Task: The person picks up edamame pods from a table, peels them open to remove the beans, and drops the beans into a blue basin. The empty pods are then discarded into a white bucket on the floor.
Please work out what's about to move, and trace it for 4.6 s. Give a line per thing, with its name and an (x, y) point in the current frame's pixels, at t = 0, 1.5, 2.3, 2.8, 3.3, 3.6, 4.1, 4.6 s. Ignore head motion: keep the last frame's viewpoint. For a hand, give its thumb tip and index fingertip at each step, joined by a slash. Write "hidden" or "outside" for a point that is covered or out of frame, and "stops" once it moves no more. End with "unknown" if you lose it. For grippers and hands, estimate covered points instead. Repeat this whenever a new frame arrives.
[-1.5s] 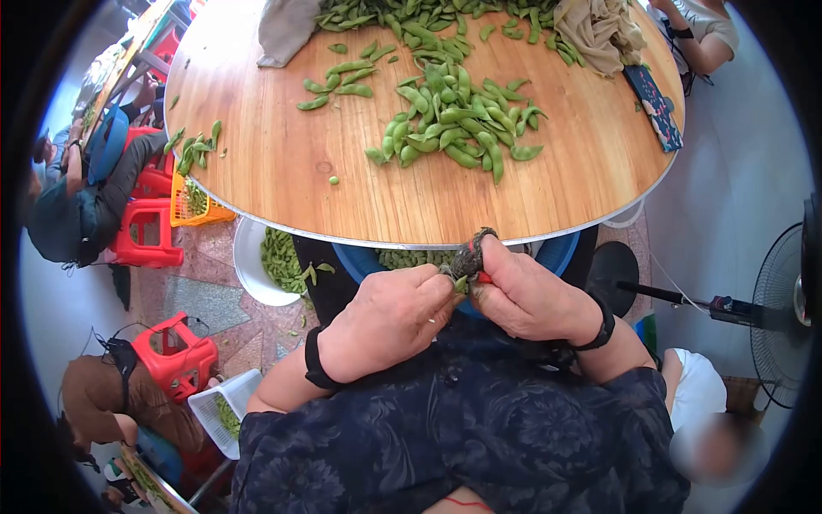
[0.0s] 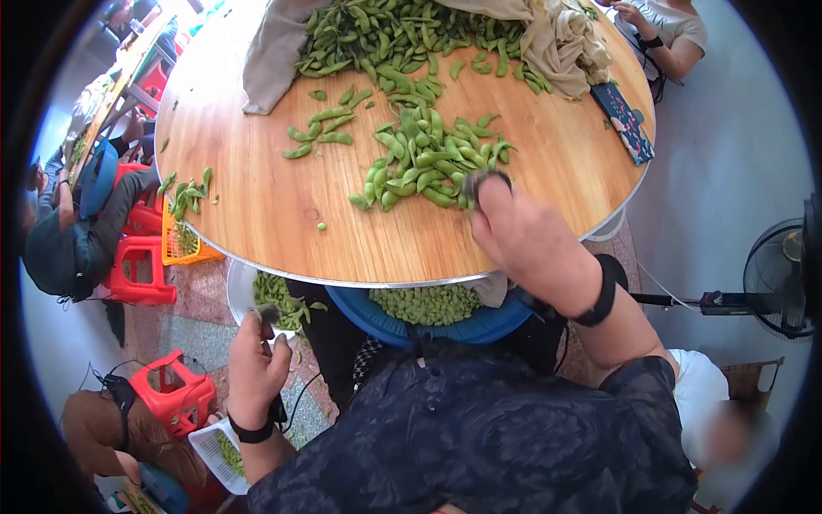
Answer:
small red-handled knife: hidden (463, 283) (489, 348) hidden hidden hidden hidden hidden
green edamame pod: hidden (446, 289) (434, 310) (434, 316) (438, 322) (455, 319) (320, 307) hidden
left hand: (281, 336)/(275, 327) (437, 308)/(426, 307) (413, 299)/(425, 327) (433, 331)/(413, 337) (427, 327)/(422, 328) (421, 324)/(437, 317) (324, 331)/(313, 302) (353, 355)/(354, 346)
right hand: (480, 223)/(483, 206) (460, 296)/(459, 283) (446, 301)/(442, 304) (450, 315)/(459, 300) (454, 326)/(463, 315) (478, 323)/(488, 313) (504, 194)/(506, 175) (453, 209)/(458, 185)

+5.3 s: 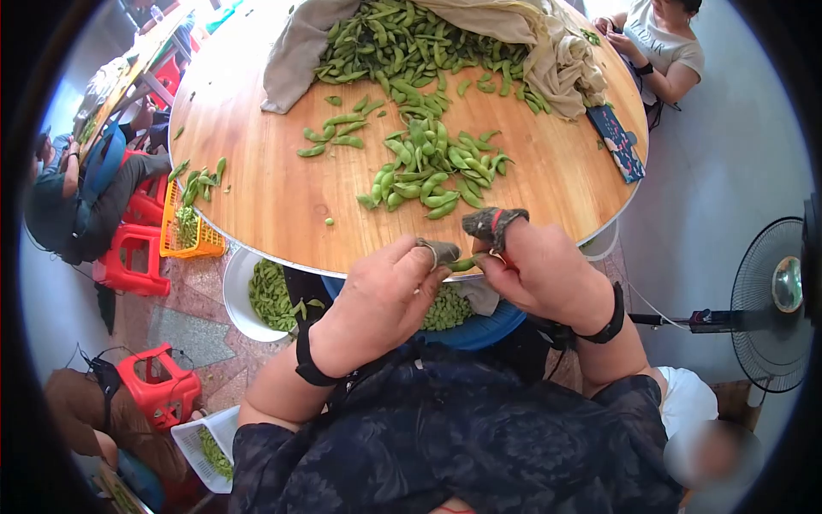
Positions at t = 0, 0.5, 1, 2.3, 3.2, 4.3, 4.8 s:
small red-handled knife: (502, 257) (489, 267) (478, 275) (467, 300) hidden hidden (489, 312)
green edamame pod: (462, 263) (450, 265) (453, 277) (437, 303) (437, 318) (287, 317) hidden
left hand: (436, 279)/(444, 255) (438, 284)/(440, 282) (446, 296)/(433, 296) (430, 305)/(430, 325) (424, 320)/(433, 320) (287, 321)/(278, 293) (432, 298)/(424, 312)
right hand: (487, 262)/(482, 230) (479, 274)/(466, 262) (469, 285)/(468, 276) (447, 306)/(451, 297) (450, 325)/(458, 312) (442, 224)/(429, 206) (465, 280)/(453, 269)

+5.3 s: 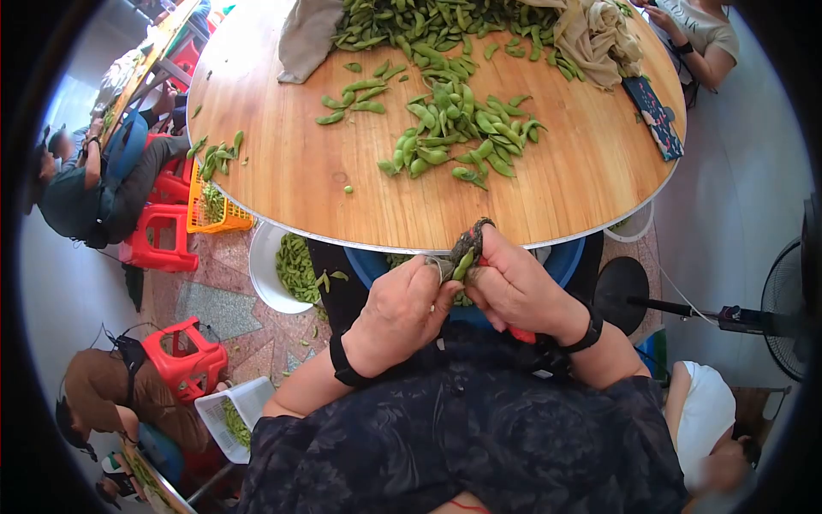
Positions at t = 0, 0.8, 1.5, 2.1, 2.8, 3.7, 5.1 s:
small red-handled knife: (509, 321) (497, 327) hidden hidden (513, 219) hidden hidden
green edamame pod: (462, 266) (449, 272) (439, 300) (326, 284) hidden hidden hidden
green edamame pod: (467, 176) (467, 176) (467, 176) (467, 176) (455, 172) (460, 253) (455, 280)
left hand: (453, 287)/(437, 286) (454, 286)/(436, 290) (432, 301)/(425, 329) (327, 298)/(327, 301) (418, 212)/(435, 194) (446, 269)/(432, 271) (440, 275)/(457, 281)
right hand: (473, 276)/(471, 272) (463, 271)/(456, 279) (452, 306)/(472, 296) (503, 235)/(509, 220) (466, 153)/(457, 126) (478, 266)/(477, 242) (469, 291)/(458, 276)

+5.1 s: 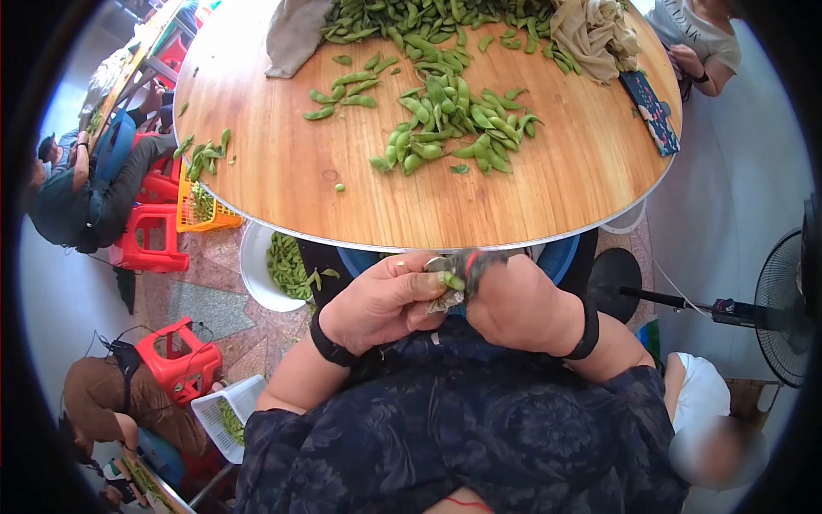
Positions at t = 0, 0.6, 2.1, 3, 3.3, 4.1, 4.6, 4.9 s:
small red-handled knife: hidden hidden (533, 200) (504, 303) (492, 319) (466, 291) (480, 272) (490, 259)
green edamame pod: (453, 281) (383, 288) hidden hidden hidden hidden hidden hidden
green edamame pod: hidden hidden (468, 202) (460, 249) (453, 258) (434, 301) hidden hidden
green edamame pod: hidden hidden (464, 147) (464, 147) (464, 147) (464, 147) (457, 184) (453, 206)
left hand: (438, 277)/(455, 283) (378, 298)/(383, 283) (462, 217)/(470, 240) (441, 250)/(453, 278) (457, 278)/(423, 279) (426, 294)/(422, 321) (280, 309)/(272, 308) (340, 291)/(350, 282)
right hand: (467, 292)/(456, 276) (485, 292)/(483, 267) (504, 206)/(500, 179) (471, 250)/(459, 253) (462, 257)/(451, 265) (440, 302)/(454, 286) (479, 165)/(479, 154) (473, 143)/(474, 133)

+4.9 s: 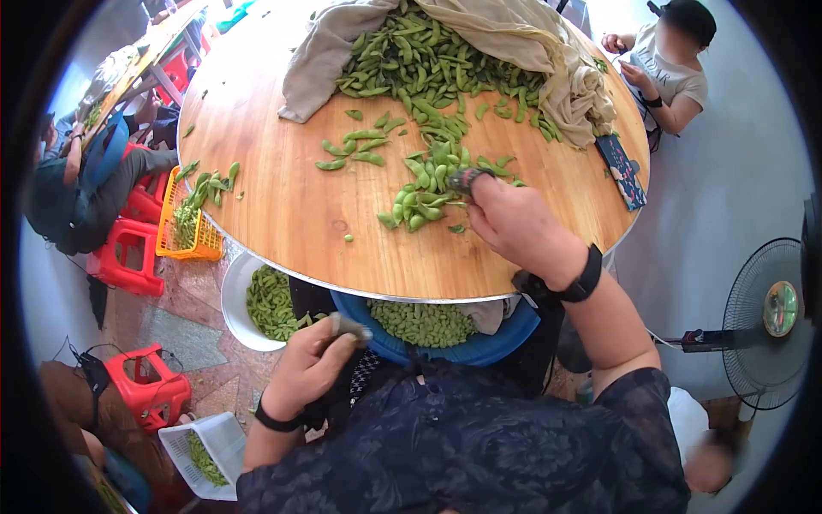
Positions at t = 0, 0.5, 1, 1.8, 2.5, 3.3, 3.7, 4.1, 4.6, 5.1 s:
small red-handled knife: (485, 307) (501, 287) (467, 314) (478, 375) hidden hidden hidden (468, 312) hidden hidden
green edamame pod: (452, 261) (444, 293) (446, 312) (435, 327) (434, 356) hidden hidden hidden hidden hidden
green edamame pod: hidden hidden hidden hidden hidden hidden hidden (435, 309) (447, 331) (451, 312)
left hand: (348, 333)/(356, 325) (438, 306)/(435, 323) (441, 326)/(422, 332) (420, 320)/(430, 351) (432, 348)/(424, 370) (277, 342)/(274, 336) (403, 311)/(416, 332) (434, 319)/(425, 331) (445, 341)/(428, 347) (446, 320)/(448, 323)
right hand: (473, 208)/(475, 199) (495, 287)/(486, 272) (461, 323)/(459, 312) (447, 328)/(440, 331) (444, 357)/(459, 343) (441, 215)/(439, 198) (444, 323)/(427, 303) (464, 317)/(463, 303) (462, 337)/(458, 319) (474, 314)/(473, 297)

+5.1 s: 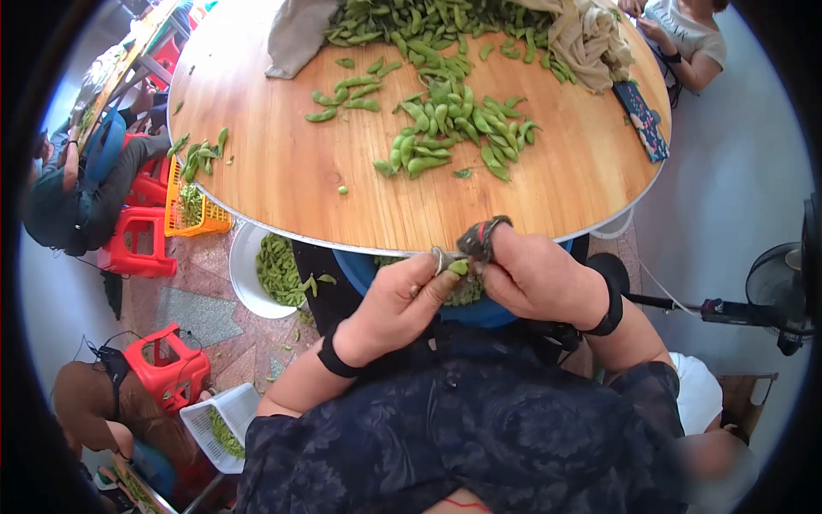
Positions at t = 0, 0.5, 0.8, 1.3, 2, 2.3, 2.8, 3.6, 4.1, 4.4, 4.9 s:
small red-handled knife: hidden hidden (500, 192) (513, 258) (510, 307) (508, 326) (490, 334) (481, 320) (476, 312) (472, 318) hidden
green edamame pod: hidden hidden (439, 159) (441, 244) (447, 270) (448, 289) (441, 277) (441, 303) (446, 335) (452, 346) (444, 321)
left hand: (452, 277)/(455, 281) (260, 315)/(244, 287) (336, 292)/(348, 273) (445, 266)/(456, 256) (447, 282)/(424, 283) (449, 311)/(439, 322) (447, 297)/(415, 300) (436, 317)/(406, 328) (426, 342)/(448, 339) (425, 356)/(419, 347) (429, 317)/(435, 336)
right hand: (483, 269)/(482, 250) (438, 173)/(422, 155) (443, 148)/(430, 122) (480, 219)/(467, 179) (465, 276)/(466, 256) (464, 290)/(451, 291) (449, 278)/(438, 282) (456, 292)/(466, 279) (461, 328)/(454, 314) (455, 333)/(447, 320) (450, 312)/(457, 292)

